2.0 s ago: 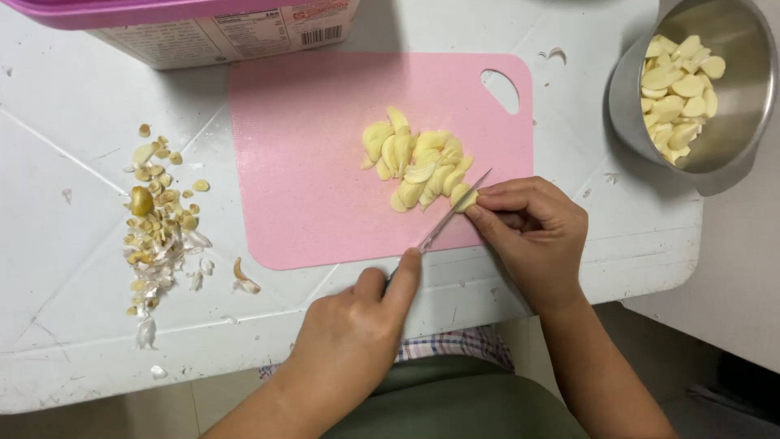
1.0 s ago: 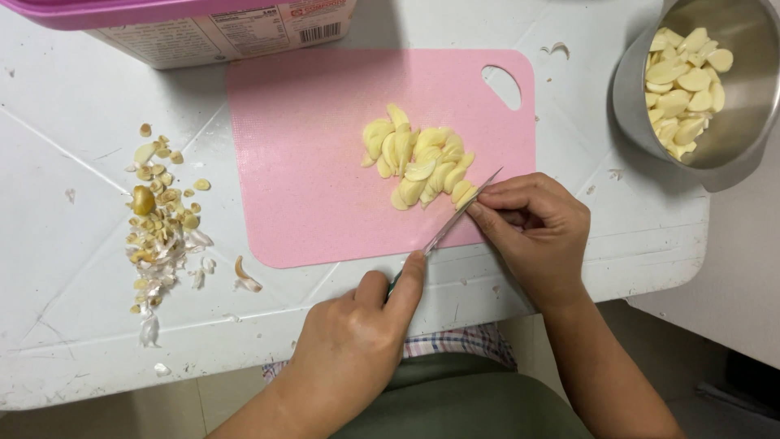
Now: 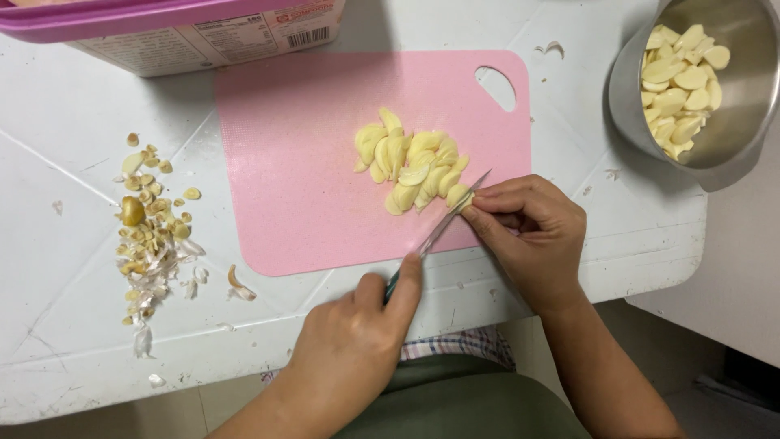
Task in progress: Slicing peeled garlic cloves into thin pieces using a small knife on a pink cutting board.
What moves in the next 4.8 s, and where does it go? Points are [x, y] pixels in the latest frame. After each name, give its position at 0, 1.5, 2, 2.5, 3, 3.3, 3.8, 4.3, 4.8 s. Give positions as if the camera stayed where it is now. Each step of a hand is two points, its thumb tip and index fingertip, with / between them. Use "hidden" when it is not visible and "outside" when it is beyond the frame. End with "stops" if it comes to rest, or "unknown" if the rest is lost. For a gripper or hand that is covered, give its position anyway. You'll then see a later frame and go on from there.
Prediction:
small knife with green handle: [424, 248] [418, 257] [422, 251] [427, 242] [415, 261] stops
left hand: [377, 313]/[412, 257] [369, 317]/[404, 266] [371, 314]/[409, 258] [375, 305]/[417, 250] [377, 313]/[400, 267] stops

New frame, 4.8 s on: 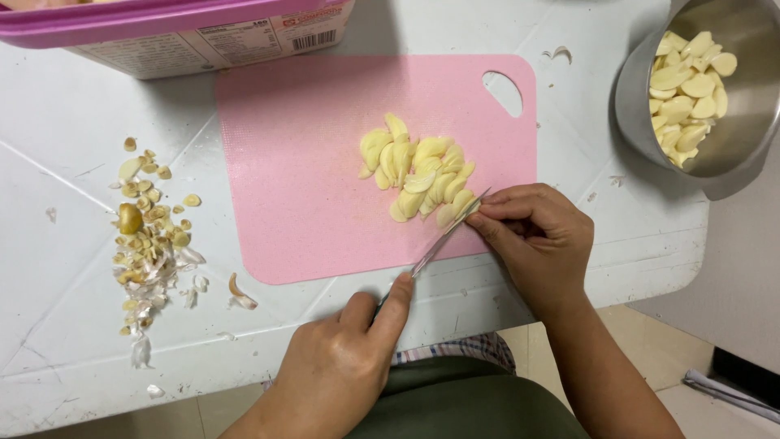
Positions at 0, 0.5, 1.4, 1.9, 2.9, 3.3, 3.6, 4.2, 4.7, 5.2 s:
small knife with green handle: [418, 267] [425, 257] [421, 273] [422, 269] [421, 266] [427, 255] [426, 254] [405, 280] [411, 279] [407, 271]
peeled garlic clove: [472, 210] [472, 208] [472, 211] [473, 209] [472, 209] [474, 212] [473, 220] [776, 156] hidden hidden
left hand: [368, 327]/[406, 277] [380, 321]/[413, 267] [373, 336]/[407, 282] [376, 331]/[409, 278] [372, 331]/[409, 275] [377, 323]/[414, 263] [365, 317]/[410, 261] [379, 306]/[391, 279] [389, 319]/[386, 278] [380, 315]/[376, 267]
right hand: [468, 216]/[483, 214] [469, 215]/[484, 211] [468, 215]/[483, 214] [468, 215]/[483, 213] [468, 216]/[483, 214] [470, 218]/[485, 205] [462, 229]/[482, 219] [741, 122]/[778, 123] outside outside

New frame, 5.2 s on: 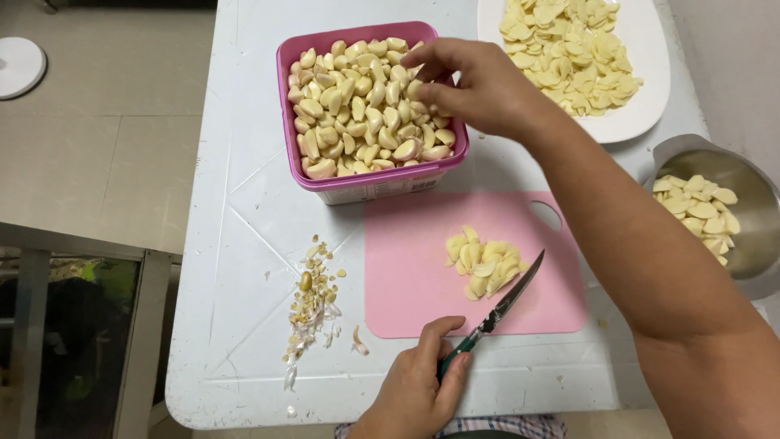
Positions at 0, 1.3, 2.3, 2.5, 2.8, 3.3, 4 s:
peeled garlic clove: [416, 89] [415, 73] [411, 78] [418, 70] [445, 39] [476, 86] [535, 295]
right hand: [421, 93]/[406, 65] [419, 76]/[403, 63] [420, 92]/[410, 72] [426, 87]/[420, 64] [448, 54]/[436, 33] [489, 89]/[466, 69] [528, 307]/[531, 286]

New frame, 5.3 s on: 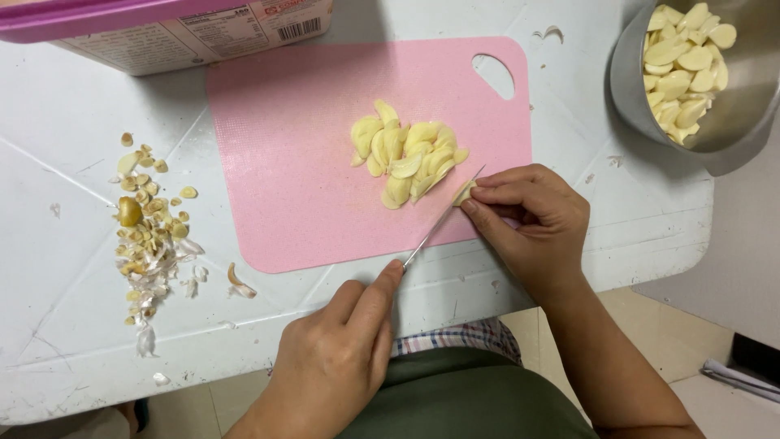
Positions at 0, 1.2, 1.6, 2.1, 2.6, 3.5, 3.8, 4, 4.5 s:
small knife with green handle: [409, 260] [407, 259] [403, 261] [409, 242] [411, 260] [412, 258] [412, 255] [415, 251] [414, 244]
left hand: [379, 310]/[398, 262] [381, 306]/[395, 263] [380, 309]/[393, 263] [384, 291]/[400, 244] [382, 310]/[399, 263] [381, 305]/[398, 260] [371, 305]/[399, 258] [384, 296]/[402, 253] [374, 297]/[399, 251]

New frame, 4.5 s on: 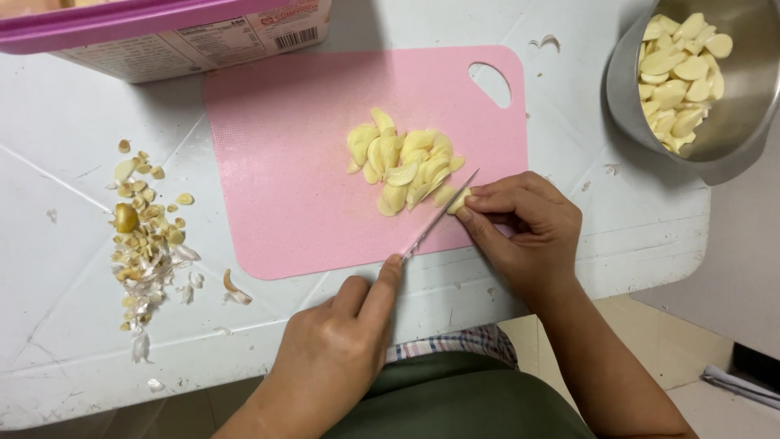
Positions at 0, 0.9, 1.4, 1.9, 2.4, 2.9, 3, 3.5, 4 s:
small knife with green handle: [409, 251] [407, 266] [407, 263] [412, 254] [413, 251] [406, 267] stops
left hand: [369, 303]/[394, 258] [370, 317]/[394, 271] [373, 312]/[395, 267] [377, 302]/[399, 258] [361, 314]/[400, 258] [374, 319]/[392, 271] [375, 322]/[392, 273] [379, 309]/[397, 265] [367, 311]/[396, 266]

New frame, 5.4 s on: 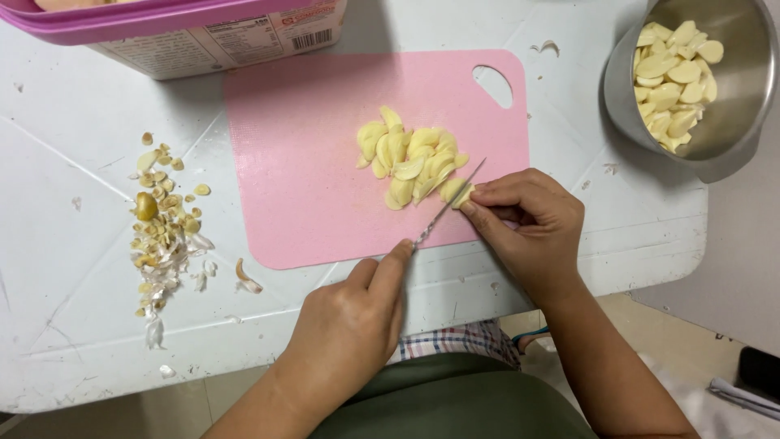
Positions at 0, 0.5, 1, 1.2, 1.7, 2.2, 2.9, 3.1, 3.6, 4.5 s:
small knife with green handle: [419, 239] [417, 256] [423, 248] [417, 254] [420, 249] [429, 237] [413, 264] [411, 266] [417, 257] [437, 231]
left hand: [395, 285]/[408, 241] [384, 305]/[402, 260] [390, 293]/[411, 250] [383, 303]/[406, 257] [375, 301]/[411, 254] [384, 304]/[417, 243] [382, 316]/[400, 268] [379, 320]/[399, 269] [374, 310]/[405, 260] [396, 291]/[425, 238]

